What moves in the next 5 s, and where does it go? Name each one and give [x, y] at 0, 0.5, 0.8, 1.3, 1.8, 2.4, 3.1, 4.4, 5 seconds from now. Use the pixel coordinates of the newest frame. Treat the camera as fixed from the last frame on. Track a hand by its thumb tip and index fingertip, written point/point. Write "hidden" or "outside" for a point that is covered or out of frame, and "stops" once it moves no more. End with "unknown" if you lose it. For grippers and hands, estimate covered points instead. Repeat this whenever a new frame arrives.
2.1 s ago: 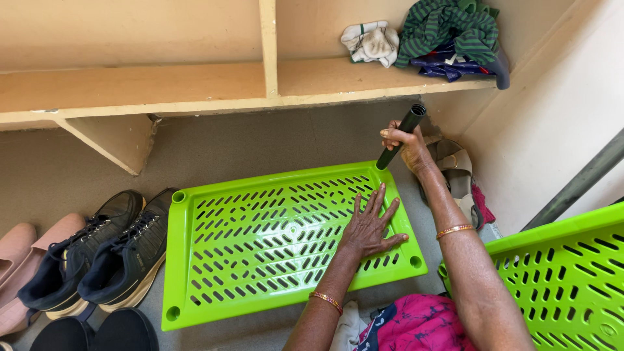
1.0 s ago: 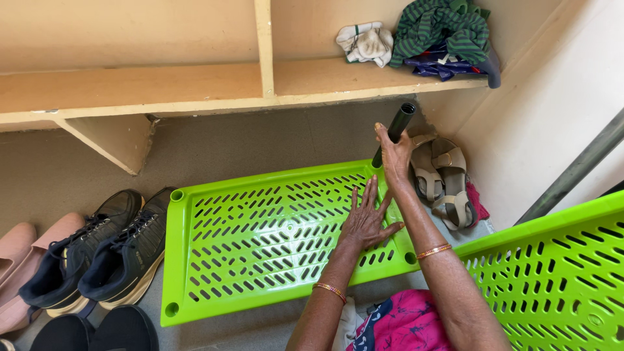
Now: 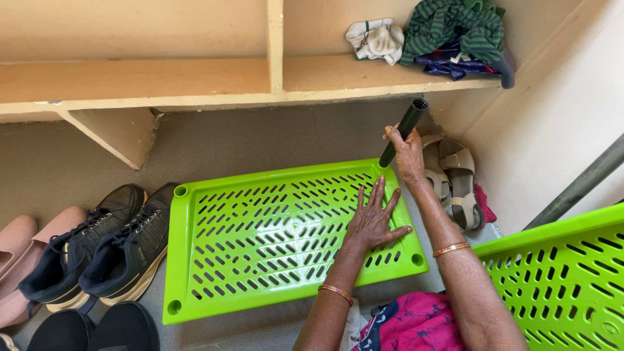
right hand: [390, 130]/[393, 132] [390, 135]/[398, 136] [388, 139]/[394, 136] [387, 145]/[401, 141] [381, 146]/[395, 146] [387, 151]/[396, 146] [395, 122]/[400, 129] [389, 141]/[394, 133] [389, 128]/[391, 134]

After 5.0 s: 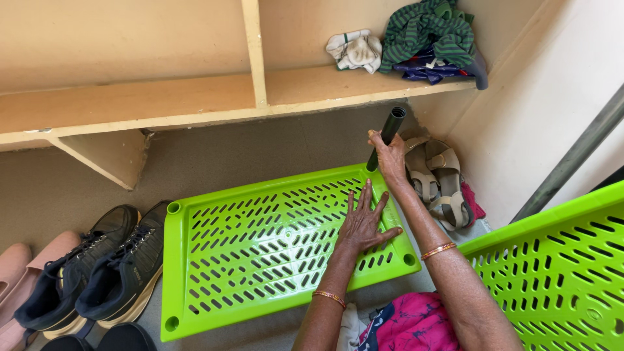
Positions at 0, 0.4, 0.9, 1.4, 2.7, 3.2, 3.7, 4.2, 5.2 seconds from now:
right hand: [372, 132]/[374, 138] [373, 138]/[377, 137] [371, 147]/[384, 147] [367, 153]/[378, 142] [374, 156]/[383, 151] [371, 153]/[380, 151] [373, 158]/[377, 151] [369, 156]/[380, 154] [372, 156]/[376, 152]

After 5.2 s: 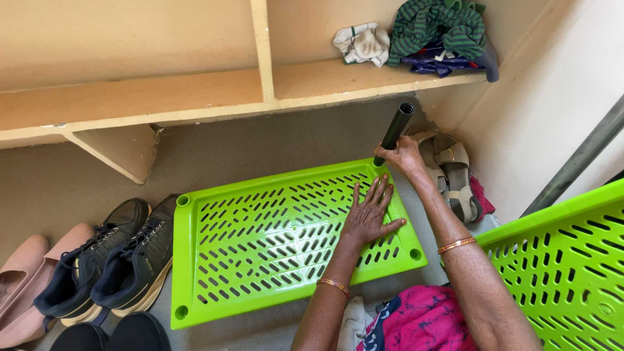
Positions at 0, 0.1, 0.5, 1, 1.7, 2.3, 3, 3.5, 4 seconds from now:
long black plastic tube: [393, 135] [394, 134] [395, 133] [393, 133] [395, 133] [399, 130] [377, 134] [399, 136] [451, 186]
left hand: [406, 222]/[390, 185] [403, 223]/[390, 186] [402, 222]/[393, 183] [403, 223]/[394, 184] [404, 223]/[394, 185] [403, 223]/[393, 184] [404, 223]/[393, 185] [403, 222]/[393, 184] [400, 257]/[392, 220]
right hand: [378, 151]/[383, 147] [380, 152]/[383, 148] [378, 150]/[383, 143] [378, 155]/[378, 145] [378, 153]/[376, 144] [384, 127]/[391, 132] [360, 138]/[367, 145] [379, 137]/[385, 143] [429, 180]/[439, 173]

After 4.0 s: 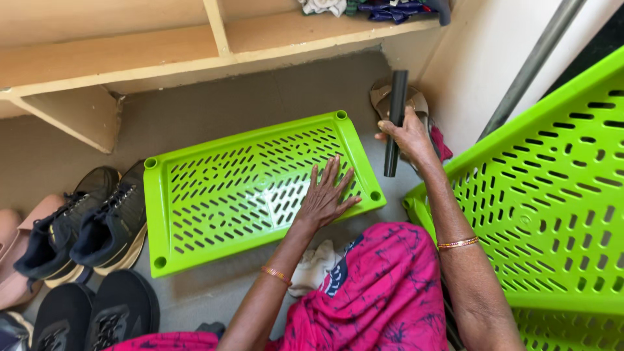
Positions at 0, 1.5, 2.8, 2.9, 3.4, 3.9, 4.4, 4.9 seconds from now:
green perforated plastic rack shelf: [260, 182] [275, 178] [261, 176] [257, 173] [263, 163] [241, 158] [249, 158] [248, 158]
long black plastic tube: [395, 124] [389, 185] [393, 205] stops
short black plastic rack leg: hidden [367, 215] [374, 208] [374, 201] [378, 159] [372, 145] [368, 135] [369, 134]
left hand: [359, 200]/[352, 166] [227, 212]/[205, 186] [230, 229]/[235, 206] [224, 220]/[229, 199] [208, 177]/[213, 165] [202, 153]/[207, 142] [201, 149]/[212, 125] [325, 130]/[299, 112]
right hand: [383, 125]/[393, 118] [380, 167]/[383, 165] [319, 212]/[292, 181] [318, 203]/[289, 176] [308, 159]/[286, 141] [346, 126]/[352, 101] [377, 130]/[362, 143] [378, 130]/[360, 140]

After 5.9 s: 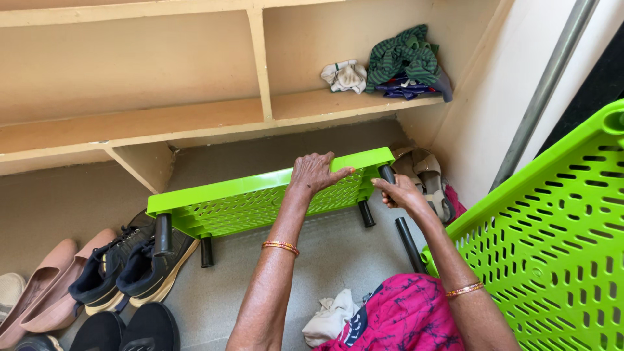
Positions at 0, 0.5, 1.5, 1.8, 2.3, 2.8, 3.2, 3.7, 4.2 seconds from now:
left hand: [353, 173]/[329, 167] [364, 168]/[353, 157] stops
right hand: [375, 182]/[383, 190] [382, 173]/[377, 183] [391, 168]/[374, 180] [379, 176]/[377, 183] [313, 264]/[308, 235] [386, 176]/[386, 184] [374, 179]/[378, 187] [384, 170]/[375, 181] [376, 176]/[378, 187]

